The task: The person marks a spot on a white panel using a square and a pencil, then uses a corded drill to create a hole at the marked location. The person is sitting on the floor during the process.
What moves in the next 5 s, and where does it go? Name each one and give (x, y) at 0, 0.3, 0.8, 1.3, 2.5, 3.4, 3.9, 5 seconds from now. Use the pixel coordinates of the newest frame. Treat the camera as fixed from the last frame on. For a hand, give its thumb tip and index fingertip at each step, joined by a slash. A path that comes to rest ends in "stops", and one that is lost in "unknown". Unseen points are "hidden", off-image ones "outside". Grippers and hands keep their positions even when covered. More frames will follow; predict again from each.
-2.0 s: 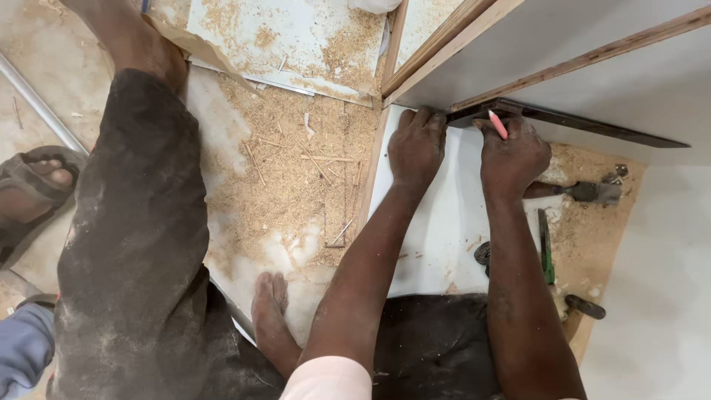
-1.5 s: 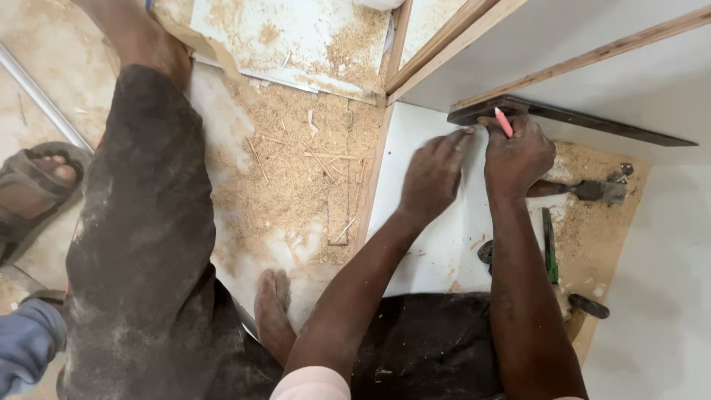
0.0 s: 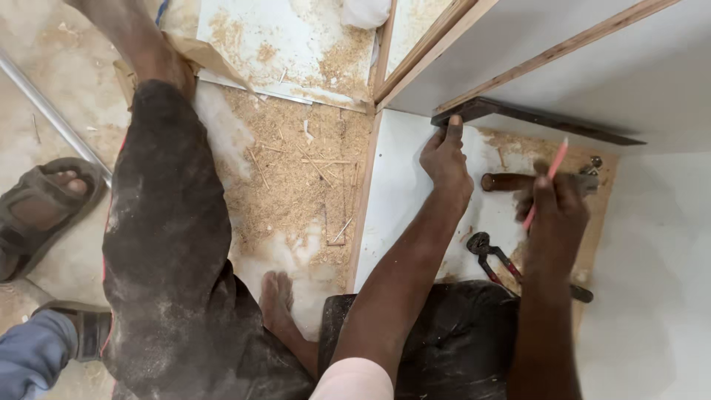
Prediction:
dark metal try square: (522, 113) (515, 116) (513, 111) (516, 110) (511, 118) (501, 182) (435, 173) (388, 163)
pink pencil: (545, 184) (450, 240) (412, 152) (410, 140) (391, 186) (474, 171) (428, 191) (419, 207)
left hand: (457, 118)/(460, 125) (454, 117)/(460, 124) (451, 116)/(456, 122) (452, 116)/(456, 121) (448, 121)/(451, 124) (450, 180)/(443, 159) (420, 181)/(427, 182) (382, 167)/(380, 160)
right hand: (535, 186)/(529, 177) (454, 206)/(447, 204) (439, 131)/(423, 153) (427, 137)/(415, 140) (391, 184)/(391, 180) (487, 182)/(486, 171) (431, 200)/(433, 200) (414, 210)/(410, 200)

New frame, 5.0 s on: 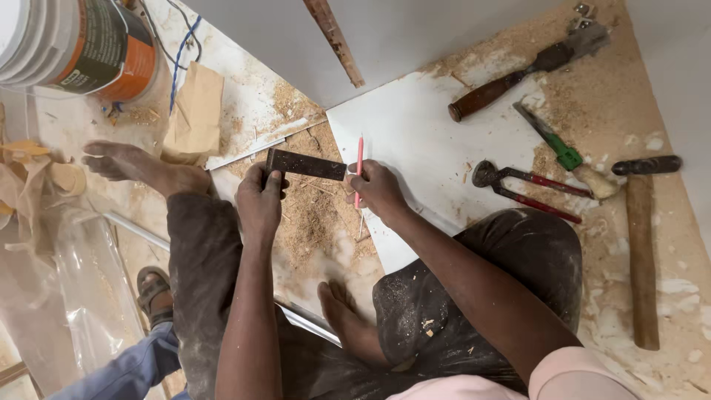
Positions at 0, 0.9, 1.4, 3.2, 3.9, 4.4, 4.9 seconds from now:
dark metal try square: (291, 163) (290, 210) (281, 212) (272, 184) stops
pink pencil: (359, 172) (344, 183) (340, 182) (246, 259) (256, 240) (243, 217) (226, 187)
left hand: (275, 173)/(277, 167) (262, 197)/(265, 194) (256, 205)/(261, 201) unknown
right hand: (351, 179)/(352, 171) (340, 191)/(344, 184) (335, 190)/(342, 183) (294, 249)/(293, 242) (279, 242)/(279, 232) (222, 295)/(218, 287) (254, 177)/(250, 163)

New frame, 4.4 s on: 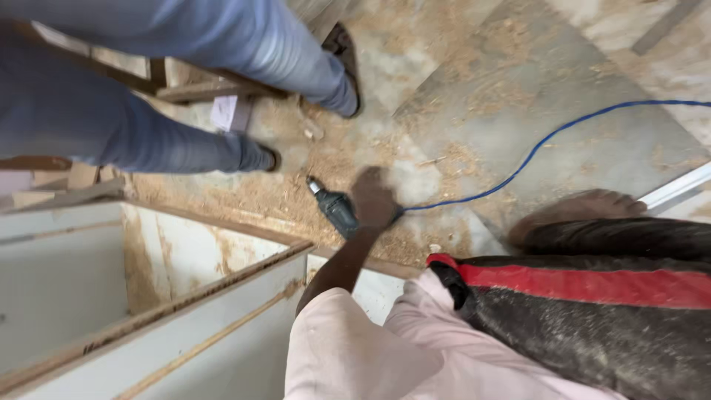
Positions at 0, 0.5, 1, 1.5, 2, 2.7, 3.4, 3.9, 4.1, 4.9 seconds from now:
corded electric drill: (342, 211) (347, 243) outside hidden outside outside outside outside outside outside
left hand: (391, 188)/(382, 171) (404, 225)/(398, 220) (642, 355)/(645, 320) outside outside outside outside outside outside outside
right hand: (658, 231)/(670, 233) outside outside outside outside outside outside outside outside outside

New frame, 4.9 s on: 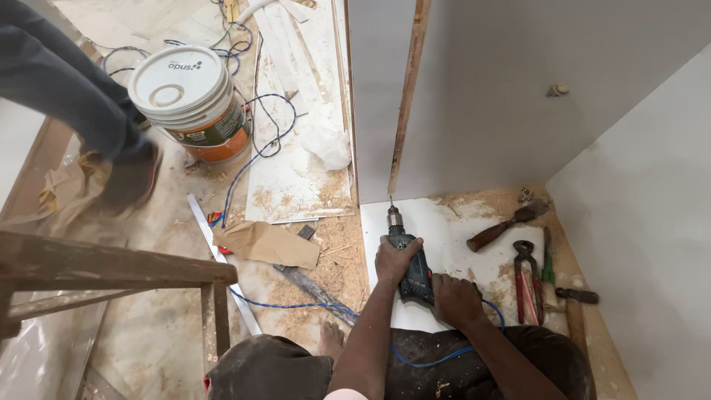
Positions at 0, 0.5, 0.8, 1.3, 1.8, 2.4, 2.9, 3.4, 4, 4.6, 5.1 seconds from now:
right hand: (435, 302)/(438, 279) (436, 303)/(440, 282) (439, 297)/(441, 284) (439, 300)/(443, 291) stops

